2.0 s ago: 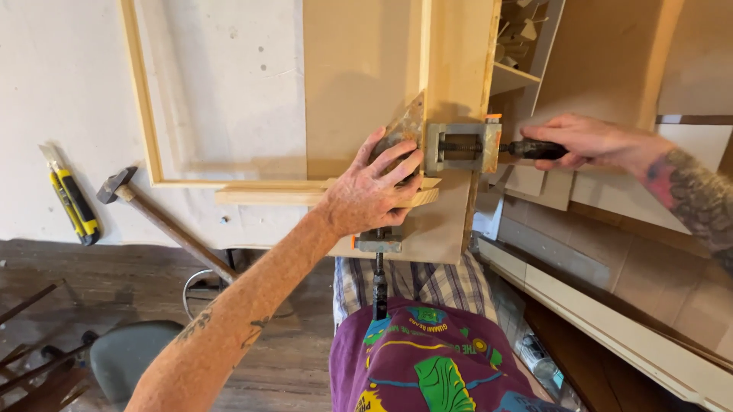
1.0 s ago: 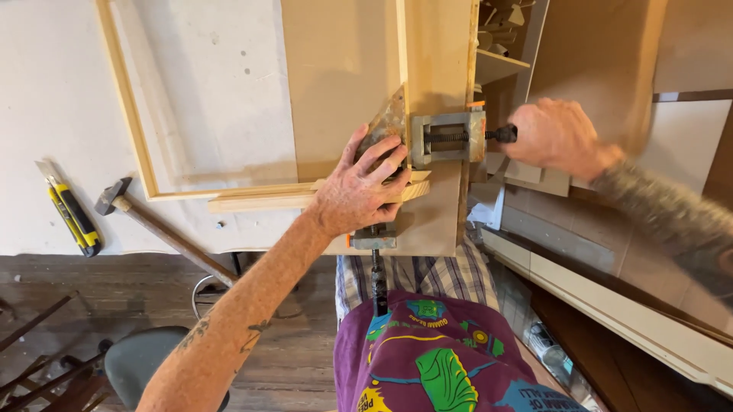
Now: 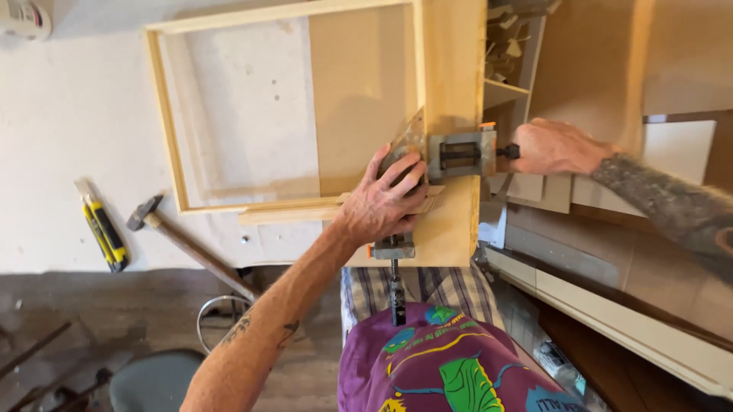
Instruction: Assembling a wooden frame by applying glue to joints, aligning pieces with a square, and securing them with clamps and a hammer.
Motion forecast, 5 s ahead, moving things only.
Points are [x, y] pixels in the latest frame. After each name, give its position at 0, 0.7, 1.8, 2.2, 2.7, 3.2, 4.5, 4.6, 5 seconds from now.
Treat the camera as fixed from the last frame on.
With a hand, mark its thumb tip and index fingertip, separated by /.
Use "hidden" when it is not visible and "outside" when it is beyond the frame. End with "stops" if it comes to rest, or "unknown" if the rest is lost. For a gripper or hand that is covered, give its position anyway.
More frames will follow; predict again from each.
rectangular wooden frame: [292, 109] [292, 109] [292, 109] [330, 105] [332, 111] [329, 115] [343, 108] [339, 107] [327, 104]
mitered wooden strip: [321, 212] [321, 212] [321, 212] [362, 209] [361, 215] [365, 214] [423, 215] [425, 213] [432, 211]
left hand: [415, 208]/[423, 189] [417, 206]/[426, 188] [406, 217]/[434, 182] [329, 201]/[335, 195] [328, 202]/[334, 198] [332, 200]/[336, 196] [412, 213]/[441, 203] [408, 211]/[441, 203] [406, 209]/[439, 203]
right hand: [506, 167]/[529, 170] [390, 290]/[381, 318] [394, 232]/[435, 210] [395, 231]/[432, 211] [402, 232]/[422, 212] [406, 233]/[421, 214] [422, 228]/[439, 215] [426, 228]/[441, 214] [435, 223]/[449, 205]

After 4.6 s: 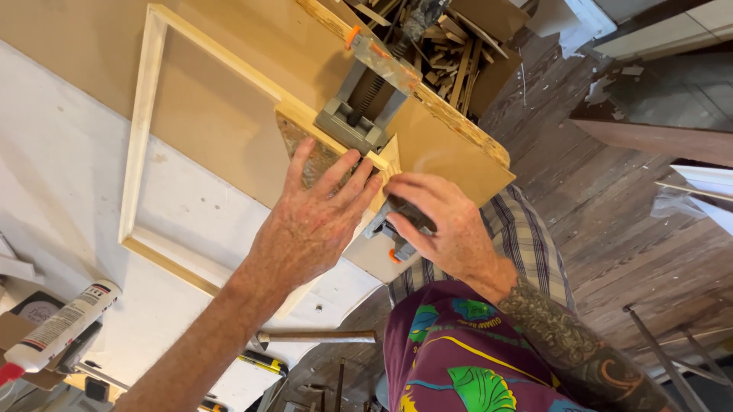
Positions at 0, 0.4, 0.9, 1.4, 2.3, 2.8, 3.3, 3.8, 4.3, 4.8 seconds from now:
mitered wooden strip: [369, 209] [374, 200] [374, 202] [322, 260] stops
left hand: [359, 216]/[379, 177] [357, 215]/[378, 177] [357, 212]/[379, 175] [357, 218]/[374, 177] [356, 212]/[371, 175] [352, 212]/[369, 176] [345, 210]/[372, 174] [349, 195]/[353, 178] [364, 203]/[365, 173] [357, 207]/[366, 167]
right hand: [392, 213]/[392, 185] [397, 198]/[393, 166] [393, 196]/[384, 169] [464, 236]/[476, 251] [471, 258]/[448, 285] [420, 265]/[451, 261] [423, 287]/[465, 290] [415, 187]/[366, 161] [408, 210]/[388, 172] [377, 169]/[402, 143]

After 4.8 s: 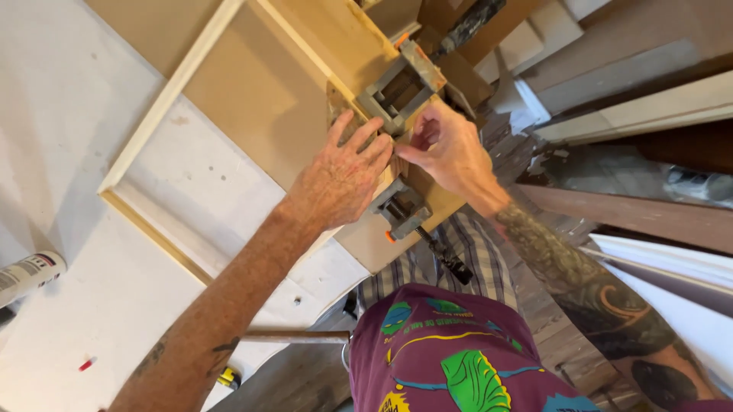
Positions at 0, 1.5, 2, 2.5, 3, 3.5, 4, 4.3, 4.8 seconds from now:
left hand: [373, 185]/[389, 150] [347, 330]/[341, 322] [302, 306]/[301, 298] [384, 367]/[369, 356] outside outside outside outside outside
right hand: [398, 151]/[421, 133] [601, 121]/[610, 152] [596, 182]/[600, 199] [495, 341]/[479, 331] outside outside outside outside outside

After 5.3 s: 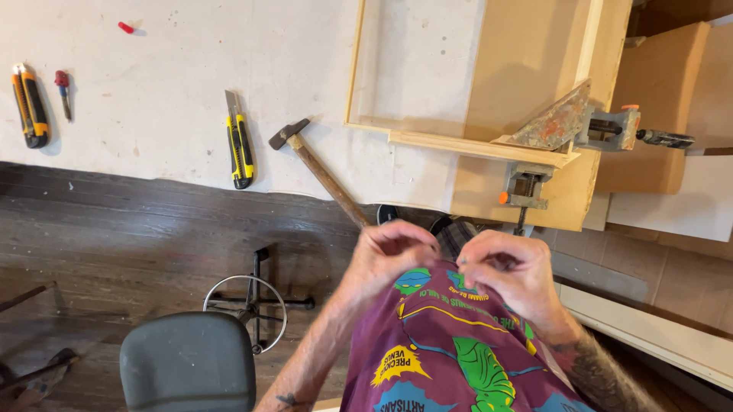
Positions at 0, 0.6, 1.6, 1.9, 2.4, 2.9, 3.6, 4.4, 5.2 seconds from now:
wooden-handled hammer: [322, 175] [322, 175] [322, 175] [318, 168] [704, 164] [658, 201] [614, 186] [628, 191] [630, 181]
small metal nail: [460, 267] [462, 228] hidden hidden hidden hidden hidden hidden hidden
left hand: [430, 251]/[432, 236] [368, 167]/[372, 167] [340, 231]/[339, 228] [342, 241]/[342, 237] [569, 162]/[569, 162] [562, 155]/[564, 159] [561, 153]/[565, 156] [563, 153]/[561, 160] [553, 161]/[557, 104]
right hand: [463, 269]/[467, 263] [467, 235]/[462, 226] [338, 217]/[347, 190] [324, 196]/[332, 188] [689, 218]/[682, 219] [668, 244]/[657, 247] [650, 224]/[643, 206] [659, 238]/[653, 218] [661, 237]/[656, 228]

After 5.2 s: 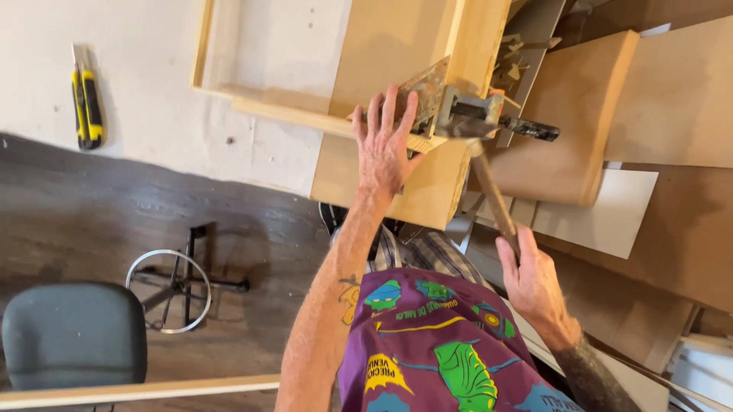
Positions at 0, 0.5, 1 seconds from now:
right hand: [500, 244]/[503, 234] [498, 230]/[499, 218] [502, 224]/[503, 217]

